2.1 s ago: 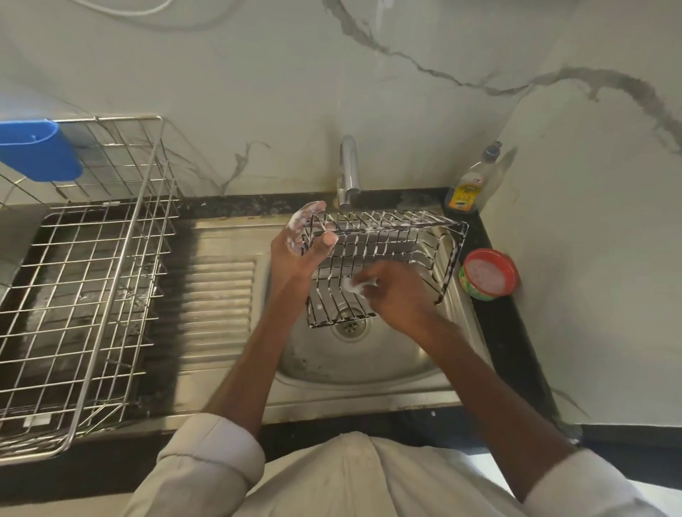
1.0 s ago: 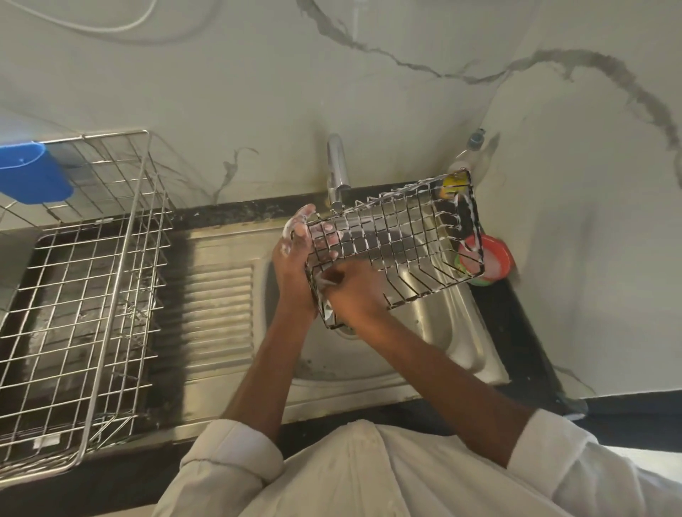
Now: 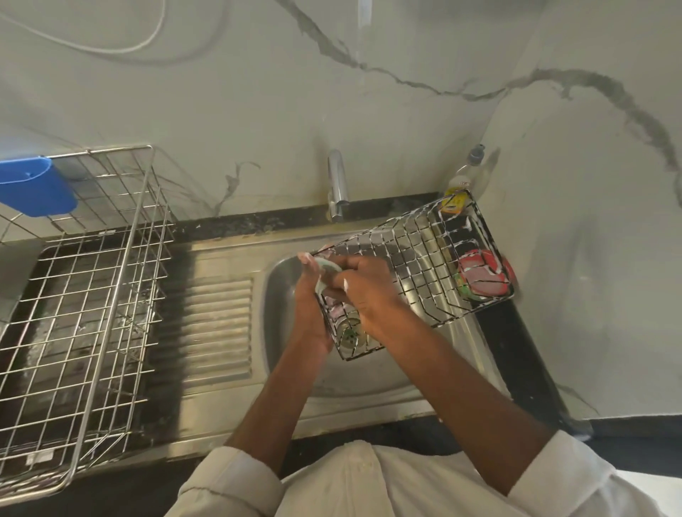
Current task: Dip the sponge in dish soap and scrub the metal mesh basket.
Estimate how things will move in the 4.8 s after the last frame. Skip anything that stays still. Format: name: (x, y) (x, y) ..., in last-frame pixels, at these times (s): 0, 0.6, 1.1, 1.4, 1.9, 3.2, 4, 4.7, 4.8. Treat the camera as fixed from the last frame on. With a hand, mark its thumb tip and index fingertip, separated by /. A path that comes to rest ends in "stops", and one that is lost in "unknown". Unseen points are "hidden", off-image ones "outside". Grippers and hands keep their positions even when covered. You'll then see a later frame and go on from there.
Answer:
black wire mesh basket: (413, 272) (408, 285) (401, 282) (398, 276) (400, 279) (397, 276) (386, 265) (388, 272) (385, 264)
small pale soapy sponge: (325, 269) (349, 265) (384, 253) (365, 263) (350, 254) (372, 242) (408, 229) (375, 252) (339, 303)
left hand: (310, 256)/(346, 264) (326, 249)/(338, 262) (322, 247)/(333, 260) (309, 244)/(327, 254) (313, 247)/(339, 258) (308, 243)/(327, 254) (297, 245)/(319, 252) (310, 233)/(318, 242) (311, 226)/(314, 231)
right hand: (321, 275)/(322, 267) (348, 276)/(350, 273) (393, 254)/(386, 255) (364, 276)/(366, 272) (354, 265)/(358, 261) (372, 253)/(370, 252) (412, 229)/(413, 225) (377, 272)/(366, 258) (350, 302)/(334, 294)

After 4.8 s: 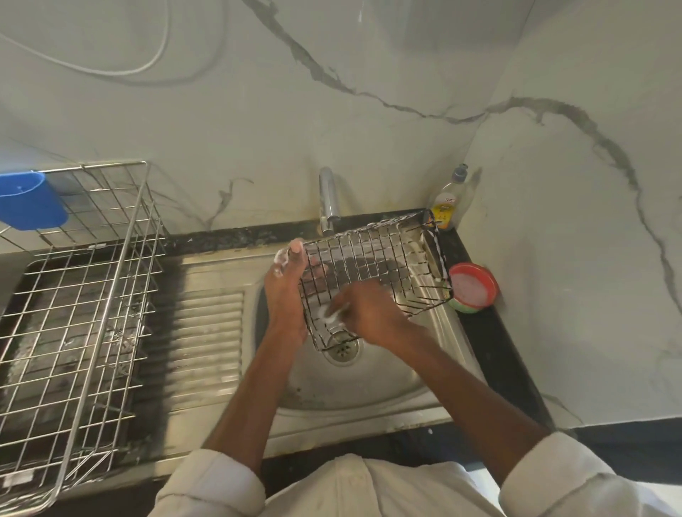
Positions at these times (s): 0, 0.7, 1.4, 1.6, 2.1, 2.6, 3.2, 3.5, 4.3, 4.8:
black wire mesh basket: (374, 277) (365, 278) (360, 278) (355, 271) (361, 290) (370, 299) (375, 288) (380, 290) (382, 292) (374, 293)
small pale soapy sponge: (330, 316) (343, 327) (418, 277) (418, 260) (414, 254) (404, 257) (384, 270) (318, 297) (344, 279) (395, 294)
left hand: (304, 241)/(306, 245) (310, 234)/(299, 223) (302, 228)/(296, 228) (291, 226)/(291, 232) (312, 234)/(299, 230) (325, 243)/(312, 238) (307, 243)/(305, 248) (311, 248)/(314, 256) (311, 255)/(317, 256) (306, 256)/(303, 253)
right hand: (341, 314)/(325, 307) (375, 328)/(353, 325) (440, 295)/(434, 286) (431, 260)/(423, 249) (428, 258)/(420, 254) (425, 266)/(417, 264) (388, 268)/(385, 263) (328, 285)/(325, 278) (343, 298)/(339, 293) (407, 303)/(402, 294)

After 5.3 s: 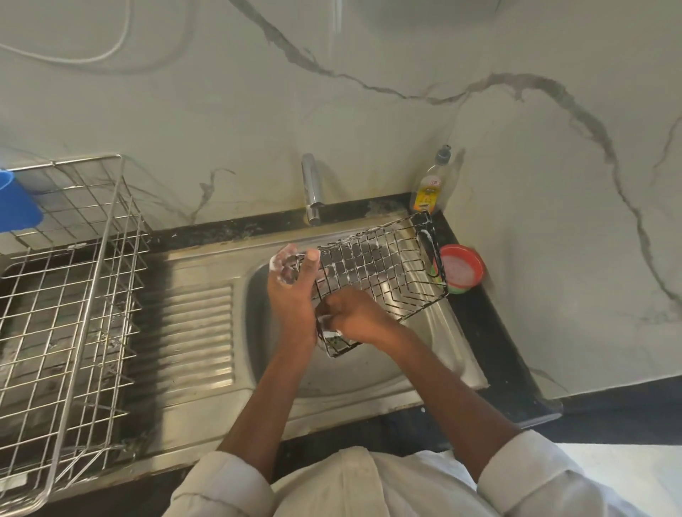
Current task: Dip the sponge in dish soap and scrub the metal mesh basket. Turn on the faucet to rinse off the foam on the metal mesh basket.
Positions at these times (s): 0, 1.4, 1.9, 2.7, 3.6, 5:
black wire mesh basket: (373, 280) (388, 286) (349, 286) (345, 278) (369, 290) (331, 281)
small pale soapy sponge: (328, 329) (444, 266) (452, 269) stops
left hand: (322, 249)/(302, 250) (415, 252)/(360, 229) (392, 272)/(352, 231) (309, 225)/(304, 221) (321, 239)/(321, 245) (299, 285)/(296, 254)
right hand: (325, 325)/(320, 317) (452, 259)/(450, 252) (364, 275)/(354, 249) (375, 275)/(370, 258) (393, 287)/(406, 262) (355, 272)/(351, 242)

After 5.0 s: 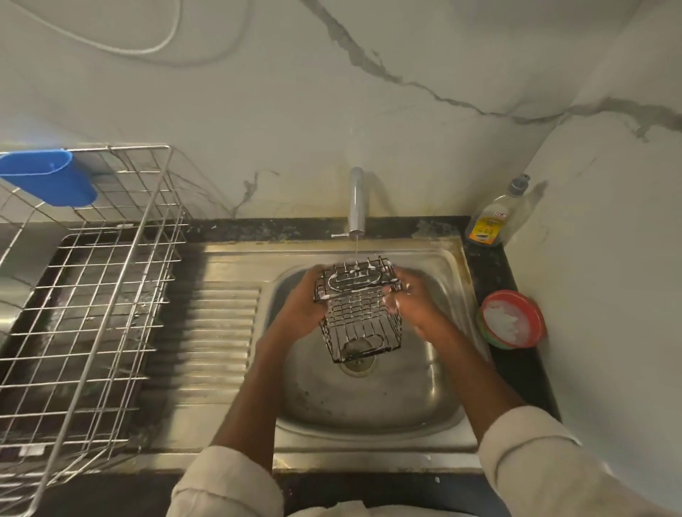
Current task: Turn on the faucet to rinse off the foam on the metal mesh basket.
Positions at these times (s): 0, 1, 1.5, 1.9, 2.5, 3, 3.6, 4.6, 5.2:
black wire mesh basket: (359, 309) (296, 317) (308, 322) (321, 316) (371, 311) (350, 323) (339, 326) (359, 310) (379, 313)
left hand: (324, 308)/(326, 274) (255, 338)/(246, 301) (266, 333)/(259, 297) (275, 319)/(287, 280) (344, 267)/(348, 253) (334, 280)/(342, 282) (317, 274)/(324, 279) (321, 255)/(312, 266) (340, 265)/(345, 257)
right hand: (387, 304)/(389, 267) (340, 264)/(345, 262) (344, 261)/(345, 256) (338, 264)/(336, 271) (373, 281)/(387, 289) (375, 280)/(378, 299) (367, 319)/(373, 301) (354, 267)/(381, 271) (379, 269)/(427, 262)

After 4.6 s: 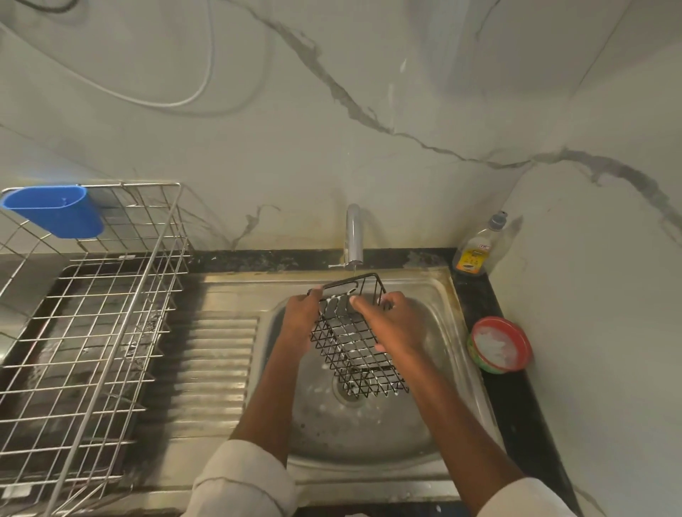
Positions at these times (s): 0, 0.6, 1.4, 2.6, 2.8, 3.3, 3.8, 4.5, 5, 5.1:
black wire mesh basket: (358, 336) (377, 339) (386, 338) (375, 341) (376, 341) (351, 338) (368, 337) (369, 341) (366, 344) (371, 339)
left hand: (321, 284)/(311, 294) (339, 293)/(344, 286) (352, 279)/(358, 285) (365, 275)/(348, 281) (366, 279)/(349, 281) (344, 282)/(324, 282) (361, 286)/(340, 282) (367, 292)/(339, 281) (359, 306)/(340, 284) (363, 300)/(345, 280)
right hand: (354, 294)/(378, 298) (377, 296)/(420, 290) (392, 292)/(410, 294) (409, 296)/(407, 306) (411, 296)/(407, 306) (391, 295)/(387, 304) (379, 313)/(408, 281) (379, 326)/(409, 281) (371, 342)/(403, 286) (378, 339)/(410, 285)

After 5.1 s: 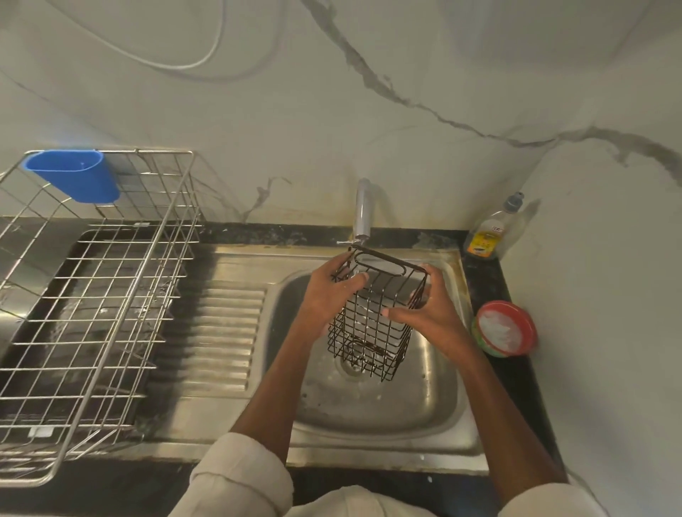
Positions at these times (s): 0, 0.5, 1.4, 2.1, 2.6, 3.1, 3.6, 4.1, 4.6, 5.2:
black wire mesh basket: (374, 313) (386, 308) (356, 303) (339, 303) (322, 287) (344, 300) (378, 297) (410, 301) (404, 310) (405, 298)
left hand: (369, 275)/(353, 255) (389, 264)/(380, 258) (362, 286)/(352, 260) (331, 279)/(316, 257) (327, 260)/(316, 226) (344, 278)/(361, 249) (341, 238)/(362, 256) (362, 242)/(383, 250) (347, 249)/(370, 260) (358, 249)/(375, 253)
right hand: (381, 313)/(417, 263) (414, 280)/(415, 285) (373, 298)/(365, 301) (386, 290)/(378, 275) (360, 275)/(345, 265) (367, 283)/(360, 248) (406, 281)/(407, 255) (407, 288)/(448, 261) (390, 281)/(440, 264) (394, 280)/(451, 257)

